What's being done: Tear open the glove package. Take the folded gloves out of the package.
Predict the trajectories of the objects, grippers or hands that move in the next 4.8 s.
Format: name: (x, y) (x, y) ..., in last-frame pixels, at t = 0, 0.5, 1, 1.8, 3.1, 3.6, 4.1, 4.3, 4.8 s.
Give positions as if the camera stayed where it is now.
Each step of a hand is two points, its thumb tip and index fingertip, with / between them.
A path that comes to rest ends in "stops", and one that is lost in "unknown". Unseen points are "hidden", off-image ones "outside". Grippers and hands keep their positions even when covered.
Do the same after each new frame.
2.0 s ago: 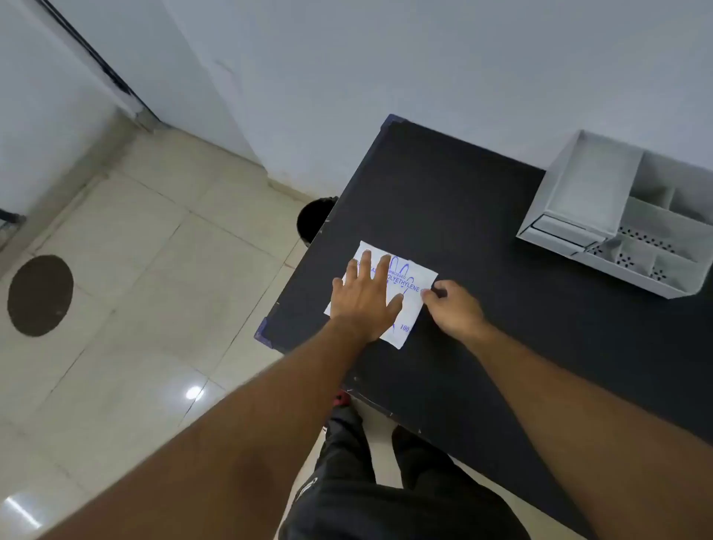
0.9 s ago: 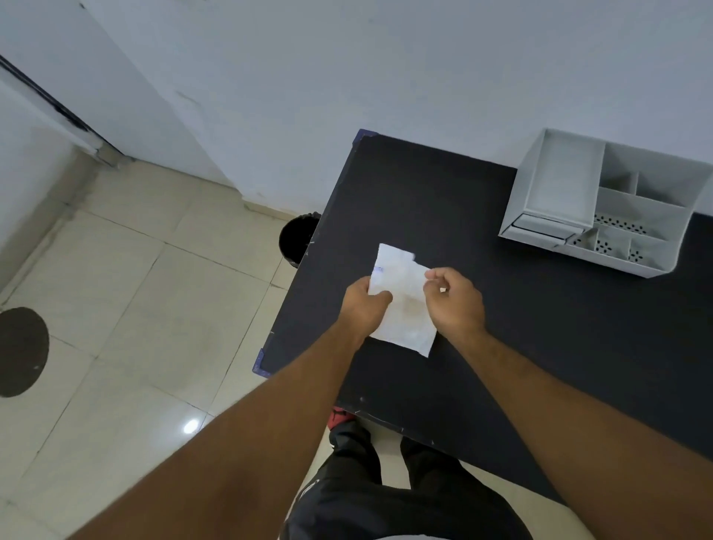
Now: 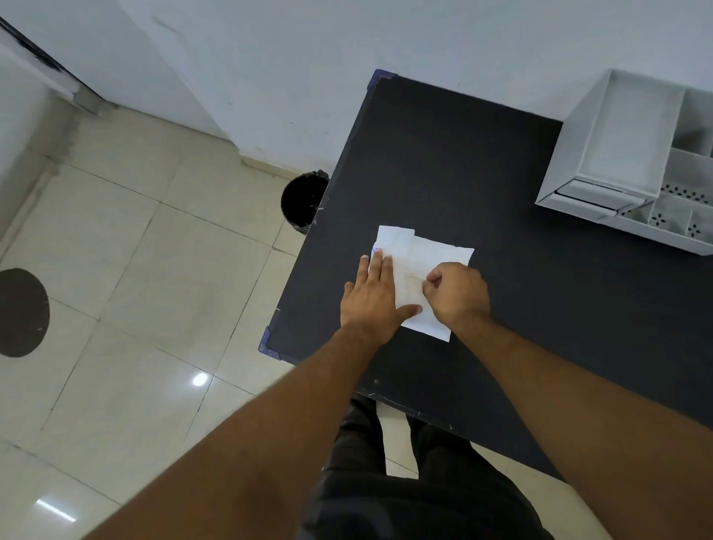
white glove package with blue print: (414, 283) (414, 280) (414, 278) (405, 280) (439, 269) (442, 257) (429, 227) (437, 210) (438, 224)
left hand: (419, 302)/(383, 252) (418, 301)/(385, 251) (417, 298)/(386, 251) (378, 262)/(371, 254) (389, 265)/(372, 258) (380, 239)/(385, 252) (411, 174)/(410, 183) (428, 168)/(416, 175) (416, 161)/(419, 178)
right hand: (429, 279)/(431, 282) (424, 278)/(430, 274) (422, 279)/(429, 287) (406, 247)/(400, 246) (471, 285)/(471, 277) (480, 284)/(470, 294) (467, 254)/(472, 254) (465, 252)/(467, 254) (480, 245)/(468, 256)

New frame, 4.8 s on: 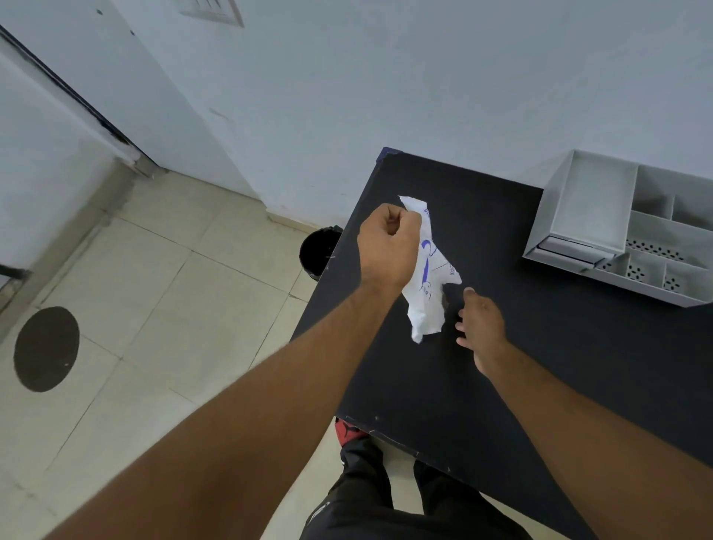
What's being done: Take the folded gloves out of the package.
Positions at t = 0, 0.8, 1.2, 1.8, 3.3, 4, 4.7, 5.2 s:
white glove package with blue print: (426, 269) (389, 288) (380, 285) (383, 283) (387, 285) (384, 283) (385, 281) (385, 287)
folded white plastic gloves: hidden hidden hidden hidden (429, 321) (433, 328) (445, 322) (449, 321)
left hand: (407, 220)/(409, 233) (382, 313)/(378, 266) (413, 329)/(407, 287) (409, 313)/(410, 286) (400, 328)/(399, 323) (417, 353)/(419, 296) (431, 361)/(441, 280) (439, 357)/(437, 282)
right hand: (469, 291)/(460, 301) (438, 323)/(460, 312) (429, 325)/(432, 318) (435, 309)/(430, 303) (433, 325)/(436, 313) (439, 329)/(438, 323) (459, 309)/(461, 293) (463, 300)/(457, 302)

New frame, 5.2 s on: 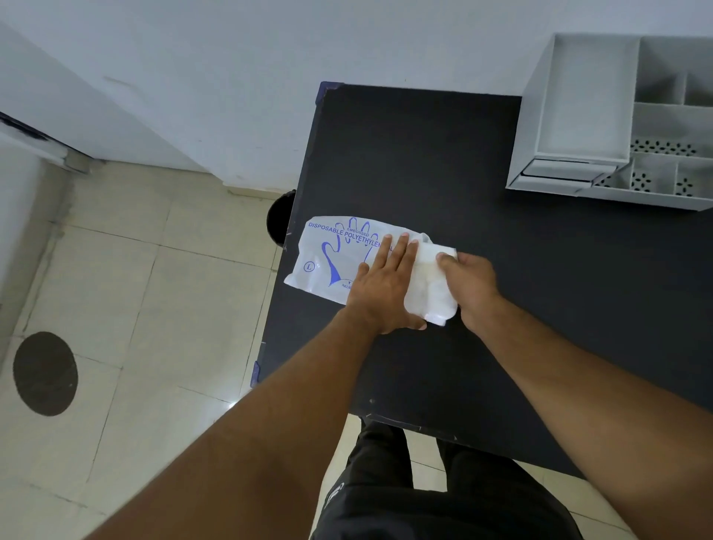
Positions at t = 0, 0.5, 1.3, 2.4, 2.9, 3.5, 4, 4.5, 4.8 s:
white glove package with blue print: (352, 258) (358, 260) (361, 266) (361, 269) (355, 266) (353, 264) (412, 263) (412, 267) (404, 279)
folded white plastic gloves: (430, 283) (436, 285) (440, 289) (454, 272) (456, 279) (474, 276) (545, 210) (570, 245) (552, 239)
left hand: (426, 323)/(410, 240) (437, 298)/(410, 239) (396, 282)/(371, 250) (395, 296)/(373, 247) (384, 288)/(389, 247) (396, 263)/(398, 226) (506, 202)/(473, 216) (453, 301)/(419, 275) (481, 255)/(465, 230)
right hand: (442, 256)/(436, 260) (453, 256)/(450, 252) (439, 293)/(435, 265) (465, 281)/(474, 259) (469, 262)/(466, 257) (504, 248)/(500, 244) (597, 200)/(594, 180) (628, 241)/(619, 225) (605, 232)/(597, 219)

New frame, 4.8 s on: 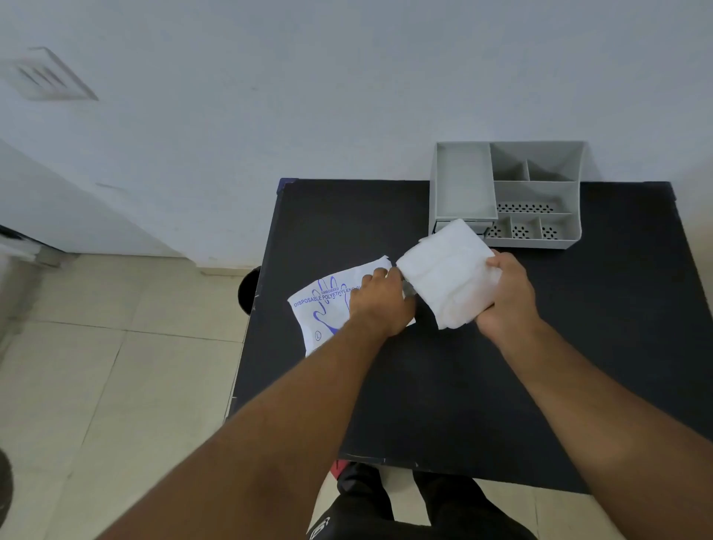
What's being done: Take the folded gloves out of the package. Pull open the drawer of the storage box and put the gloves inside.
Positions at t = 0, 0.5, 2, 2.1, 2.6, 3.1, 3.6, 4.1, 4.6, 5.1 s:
white glove package with blue print: (340, 306) (377, 272) stops
folded white plastic gloves: (450, 273) (455, 252) (409, 225) (415, 226) (424, 225) (457, 221) (462, 251) (461, 266) (463, 256) (461, 265)
small gray plastic drawer: (474, 226) hidden (466, 245) (465, 250) (467, 261) stops
left hand: (408, 292)/(396, 276) (446, 234)/(445, 238) (404, 210)/(404, 209) (411, 212)/(412, 212) (416, 209)/(419, 209) (444, 205)/(448, 201) (455, 230)/(448, 225) (461, 227)/(439, 240) (454, 226)/(437, 223) (443, 237)/(437, 241)
right hand: (480, 264)/(475, 256) (484, 249)/(493, 237) (467, 263)/(455, 270) (465, 270)/(454, 279) (468, 290)/(457, 302) (517, 264)/(496, 297) (488, 239)/(499, 232) (486, 252)/(495, 238) (485, 243)/(496, 227) (480, 251)/(491, 241)

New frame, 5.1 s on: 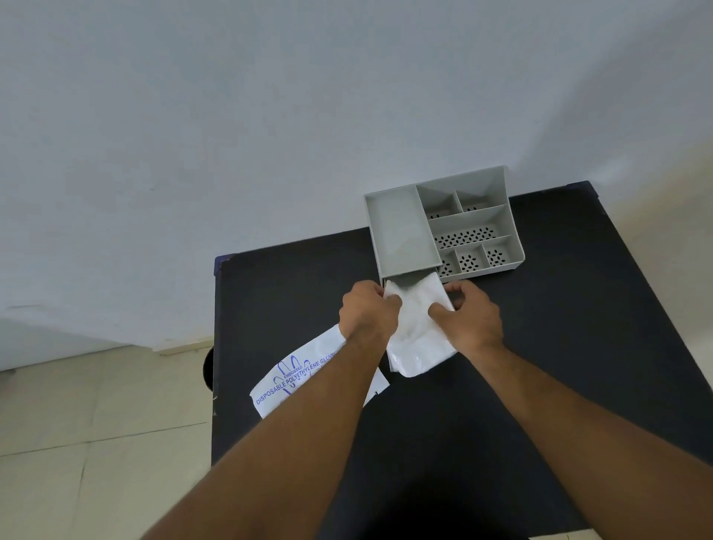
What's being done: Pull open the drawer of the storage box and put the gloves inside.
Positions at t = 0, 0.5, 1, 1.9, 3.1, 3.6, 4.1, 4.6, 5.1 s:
folded white plastic gloves: (418, 323) (421, 310) (415, 311) (417, 306) (411, 320) (411, 327) (408, 305) (406, 308) (408, 311)
small gray plastic drawer: (414, 287) (414, 287) (414, 287) (414, 287) (418, 318) stops
left hand: (393, 296)/(389, 301) (398, 289)/(395, 284) (397, 303)/(391, 300) (415, 317)/(404, 327) (387, 290)/(389, 296) (386, 299)/(385, 291) (387, 302)/(388, 296) (388, 301)/(387, 295) (399, 301)/(387, 294)
right hand: (433, 305)/(441, 292) (437, 288)/(445, 284) (432, 282)/(438, 282) (435, 303)/(431, 286) (398, 304)/(391, 285) (405, 314)/(398, 291) (410, 321)/(400, 296) (414, 315)/(417, 288) (413, 309)/(414, 276)

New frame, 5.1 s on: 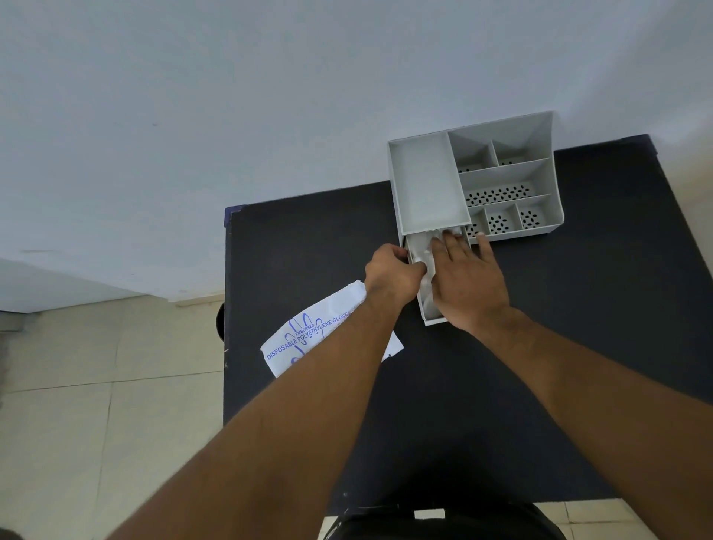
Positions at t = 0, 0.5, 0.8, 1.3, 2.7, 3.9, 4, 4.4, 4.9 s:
white glove package with blue print: (321, 331) (321, 331) (321, 331) (321, 331) (321, 331) (321, 331) (321, 331) (321, 331) (324, 350)
folded white plastic gloves: (429, 273) (429, 273) (433, 271) (440, 262) (436, 252) hidden hidden hidden hidden
small gray plastic drawer: (439, 281) (438, 280) (439, 279) (443, 278) (437, 258) (429, 237) stops
left hand: (420, 261)/(407, 254) (414, 241)/(405, 254) (419, 242)/(410, 253) (417, 271)/(406, 271) (407, 284)/(399, 238) (405, 252)/(401, 211) (402, 257)/(397, 215) (369, 298)/(352, 262) (293, 369)/(253, 367)
right hand: (434, 271)/(438, 235) (441, 276)/(437, 233) (434, 280)/(438, 242) (431, 314)/(432, 280) (444, 283)/(465, 238) (443, 251)/(450, 216) (437, 259)/(444, 224) (396, 303)/(392, 272) (330, 344)/(312, 305)

